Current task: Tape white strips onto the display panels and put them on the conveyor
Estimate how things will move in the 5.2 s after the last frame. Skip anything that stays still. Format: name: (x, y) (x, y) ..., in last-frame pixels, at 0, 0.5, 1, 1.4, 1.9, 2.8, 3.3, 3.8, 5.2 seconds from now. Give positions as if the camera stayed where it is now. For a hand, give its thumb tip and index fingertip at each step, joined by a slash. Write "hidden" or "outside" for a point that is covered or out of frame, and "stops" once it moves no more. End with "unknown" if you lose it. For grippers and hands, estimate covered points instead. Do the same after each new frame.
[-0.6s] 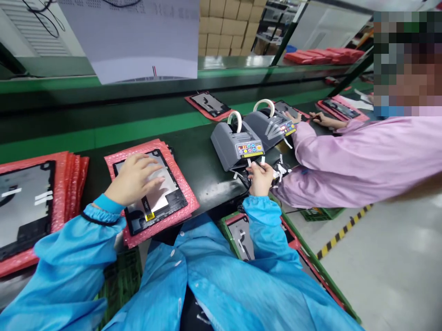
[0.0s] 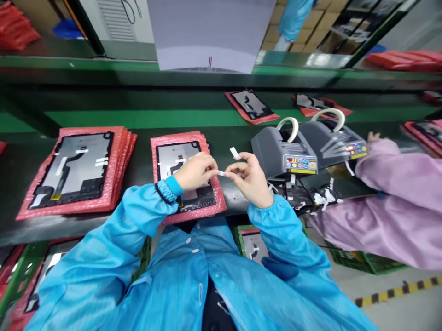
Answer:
display panel on pink bubble wrap: (185, 177) (185, 177) (185, 177) (185, 177) (185, 177) (185, 177) (185, 177) (185, 178) (60, 161)
white tape strip: (222, 173) (210, 166) (205, 172) (205, 173) (203, 174) (203, 174) (203, 174) (206, 168) (97, 156)
white tape strip: (234, 153) (220, 148) (212, 155) (211, 157) (205, 165) (203, 169) (202, 169) (205, 163) (97, 151)
left hand: (221, 171)/(215, 174) (207, 166)/(203, 172) (201, 169)/(197, 177) (201, 173)/(197, 177) (202, 162)/(198, 167) (200, 166)/(196, 172) (200, 172)/(195, 168) (157, 171)/(157, 178) (139, 169)/(139, 168)
right hand: (224, 173)/(236, 160) (210, 165)/(221, 154) (207, 171)/(214, 159) (206, 173)/(213, 161) (205, 164)/(207, 168) (205, 168)/(207, 170) (204, 170)/(215, 169) (201, 162)/(206, 162) unknown

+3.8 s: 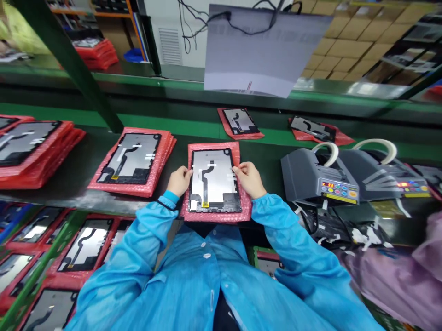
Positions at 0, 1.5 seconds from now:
display panel on pink bubble wrap: (214, 181) (129, 149)
white tape strip: (234, 176) (152, 150)
white tape strip: (234, 171) (153, 146)
left hand: (190, 171)/(188, 177) (180, 166)/(178, 165)

